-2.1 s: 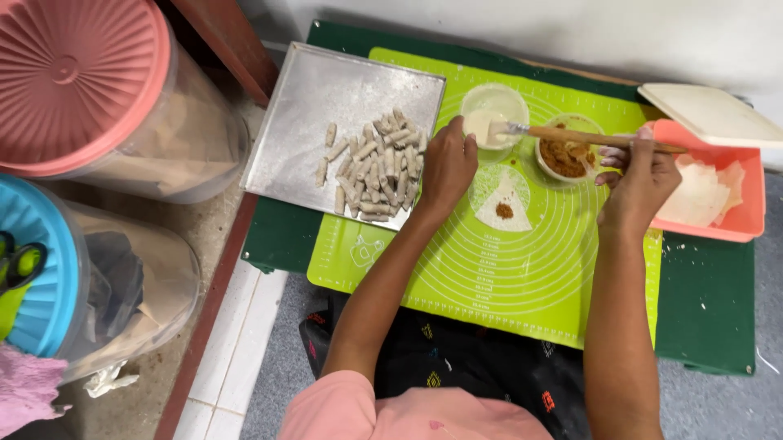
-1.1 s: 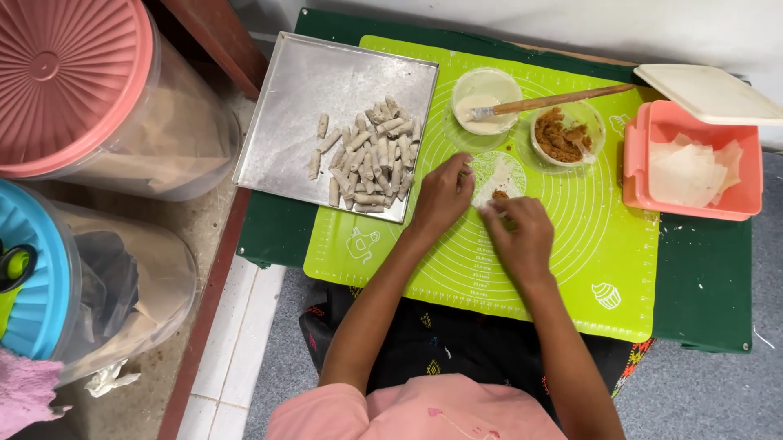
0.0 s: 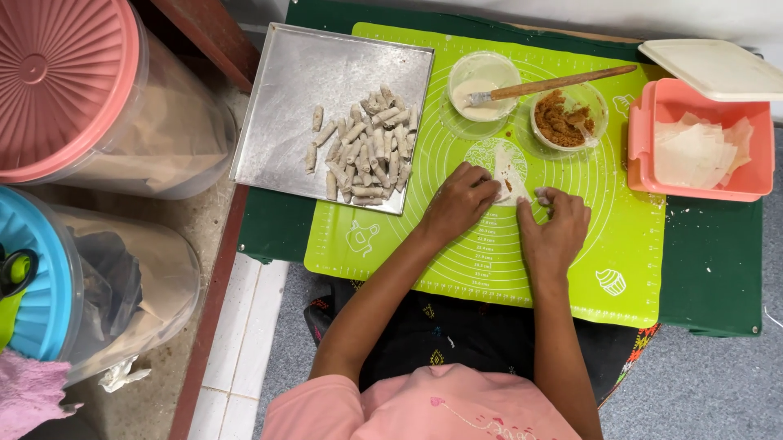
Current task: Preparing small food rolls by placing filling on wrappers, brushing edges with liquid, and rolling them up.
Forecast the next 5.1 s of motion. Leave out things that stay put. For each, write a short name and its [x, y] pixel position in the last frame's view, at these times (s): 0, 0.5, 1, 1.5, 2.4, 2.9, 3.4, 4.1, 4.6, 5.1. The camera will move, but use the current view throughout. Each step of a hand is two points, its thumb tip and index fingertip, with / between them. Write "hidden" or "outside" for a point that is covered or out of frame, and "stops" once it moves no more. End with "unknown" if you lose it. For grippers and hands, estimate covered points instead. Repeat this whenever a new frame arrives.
right hand: [527, 200]/[541, 196] [518, 203]/[527, 195] [505, 204]/[504, 196] [511, 203]/[509, 196] [509, 202]/[506, 196] [510, 201]/[505, 194] [513, 201]/[513, 195] [511, 201]/[516, 193] [514, 195]/[515, 189] [513, 186]/[516, 177]

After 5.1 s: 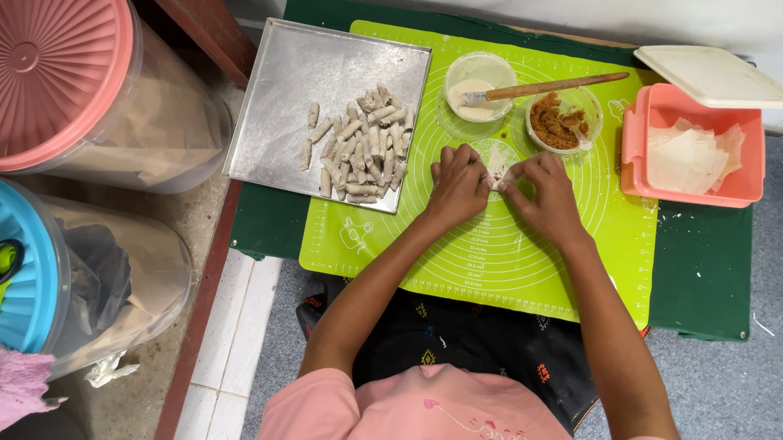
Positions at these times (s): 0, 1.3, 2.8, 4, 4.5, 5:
thin white pastry wrapper: [497, 176] [501, 177] [500, 174] [502, 168] [506, 164] [507, 159]
left hand: [486, 185]/[481, 187] [488, 179]/[488, 178] [491, 176]/[489, 174] [492, 166]/[490, 169] [493, 164]/[493, 166] [492, 163]/[496, 162]
right hand: [505, 187]/[508, 178] [505, 185]/[505, 171] [501, 175]/[506, 171] [503, 177]/[507, 166] [511, 168]/[514, 161] [517, 165]/[514, 156]

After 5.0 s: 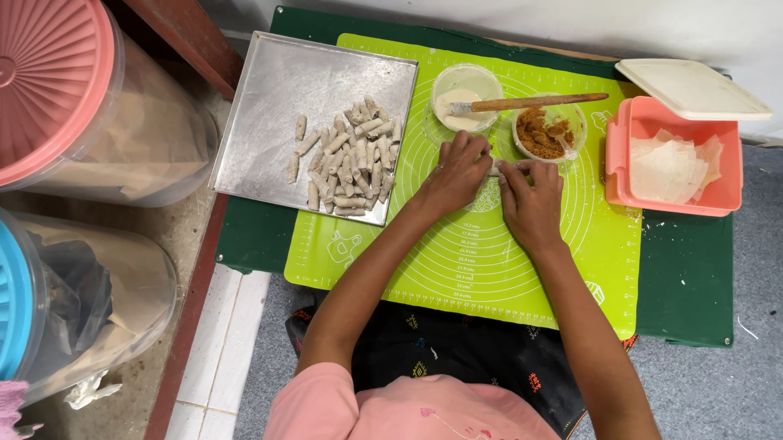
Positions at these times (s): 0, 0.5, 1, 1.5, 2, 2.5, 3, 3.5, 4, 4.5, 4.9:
thin white pastry wrapper: [494, 170] [502, 161] [391, 170] [325, 184] hidden hidden hidden hidden hidden hidden hidden
thin white pastry wrapper: hidden hidden hidden hidden hidden hidden [676, 160] [673, 167] [639, 189] [484, 191] [482, 189]
left hand: [480, 173]/[483, 173] [495, 171]/[493, 166] [387, 188]/[379, 182] [324, 198]/[313, 193] [341, 185]/[331, 179] [561, 201]/[554, 196] [649, 169]/[660, 156] [653, 171]/[672, 141] [615, 196]/[621, 167] [470, 203]/[464, 177] [467, 205]/[466, 199]
right hand: [504, 176]/[501, 167] [504, 169]/[521, 163] [396, 175]/[408, 167] [335, 191]/[336, 182] [407, 186]/[409, 179] [600, 199]/[600, 210] [667, 168]/[681, 154] [696, 163]/[713, 151] [664, 165]/[682, 163] [493, 181]/[503, 168] [494, 209]/[501, 199]

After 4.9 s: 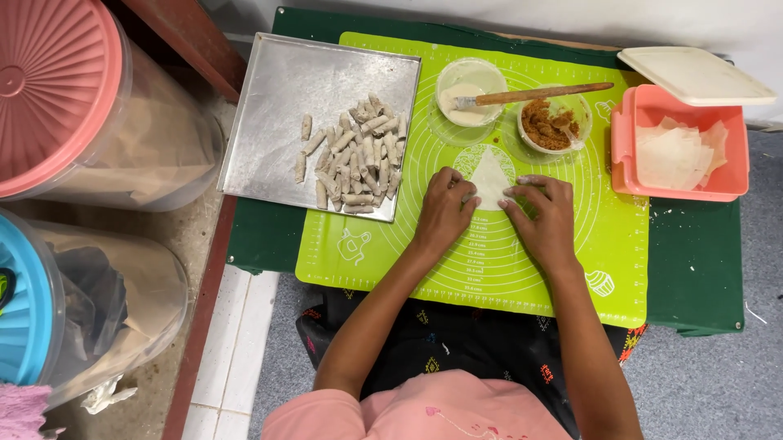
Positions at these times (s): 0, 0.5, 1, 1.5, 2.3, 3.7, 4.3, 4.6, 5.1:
small clear plastic spoon: [571, 137] [571, 137] [570, 136] [571, 133] [549, 144] [560, 145] [559, 168] [526, 190] [514, 197]
left hand: [475, 199]/[473, 193] [477, 188]/[475, 172] [526, 149]/[520, 155] [528, 140]/[524, 147] [530, 152]/[527, 157] [533, 156]/[530, 161] [507, 153]/[507, 146] [476, 195]/[477, 184] [483, 202]/[479, 187]
right hand: [502, 202]/[508, 192] [561, 171]/[573, 171] [579, 143]/[593, 142] [591, 143]/[598, 132] [564, 152]/[571, 143] [584, 157]/[585, 155] [584, 183]/[587, 178] [549, 201]/[553, 195] [530, 209]/[536, 202]

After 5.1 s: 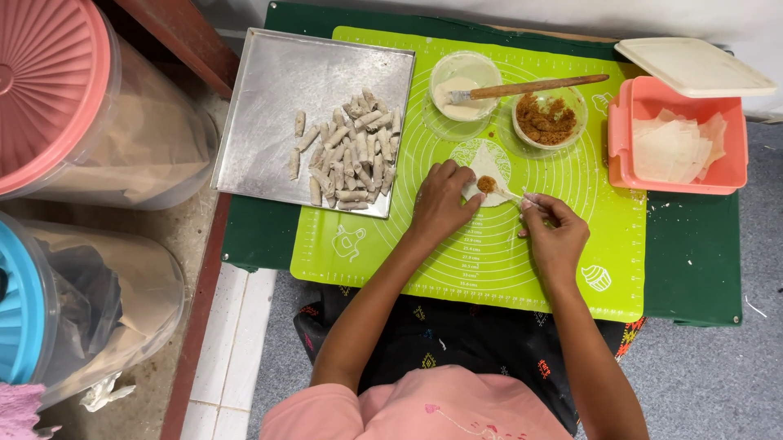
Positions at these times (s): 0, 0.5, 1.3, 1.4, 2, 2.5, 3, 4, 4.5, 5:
wooden-handled pastry brush: [524, 88] [524, 88] [524, 88] [524, 88] [524, 88] [524, 88] [530, 106] [591, 165] [558, 175] [557, 189]
small clear plastic spoon: [508, 193] [508, 194] [548, 173] [567, 161] [579, 132] hidden hidden [566, 135] stops
left hand: [476, 198]/[471, 183] [476, 196]/[473, 184] [469, 181]/[471, 168] [484, 172]/[485, 162] [524, 138]/[518, 148] [453, 110]/[436, 102] [444, 111]/[433, 103] [444, 129]/[425, 119] [467, 178]/[460, 159] [465, 179]/[458, 166]
right hand: [523, 206]/[528, 198] [528, 205]/[529, 198] [565, 196]/[572, 187] [585, 181]/[594, 179] [585, 143]/[588, 136] [585, 102]/[587, 93] [552, 111]/[557, 106] [651, 178]/[652, 181] [600, 191]/[605, 189] [599, 209]/[603, 207]

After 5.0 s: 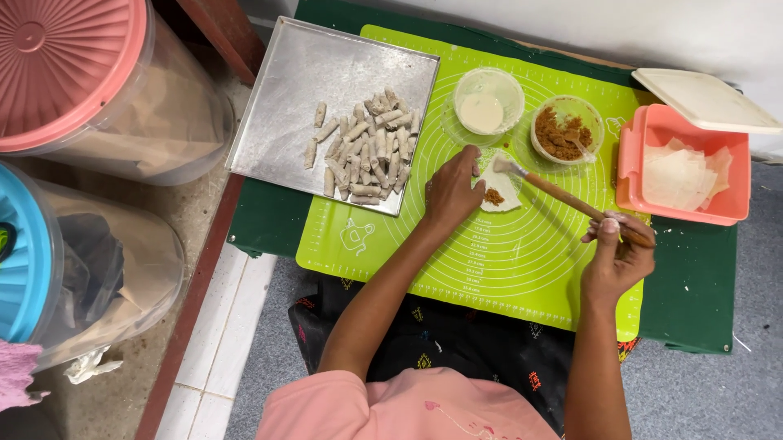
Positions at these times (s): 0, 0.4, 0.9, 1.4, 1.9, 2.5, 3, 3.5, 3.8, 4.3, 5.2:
wooden-handled pastry brush: [570, 200] [607, 189] [549, 123] [546, 106] stops
left hand: [479, 183]/[474, 169] [469, 175]/[475, 160] [467, 119]/[451, 106] [469, 126]/[453, 113] [462, 163]/[451, 145] [487, 199]/[491, 196] [490, 205]/[493, 195] [489, 206]/[490, 195] [491, 206]/[493, 191] [490, 215]/[491, 207] [489, 199]/[483, 204]
right hand: [611, 222]/[615, 221] [663, 216]/[662, 216] [595, 127]/[587, 128] [586, 134]/[580, 133] [471, 197]/[482, 197] [506, 208]/[510, 212] [512, 208]/[529, 212] [499, 208]/[498, 201] [502, 210]/[499, 199] [507, 207]/[507, 197] [511, 205]/[512, 201]

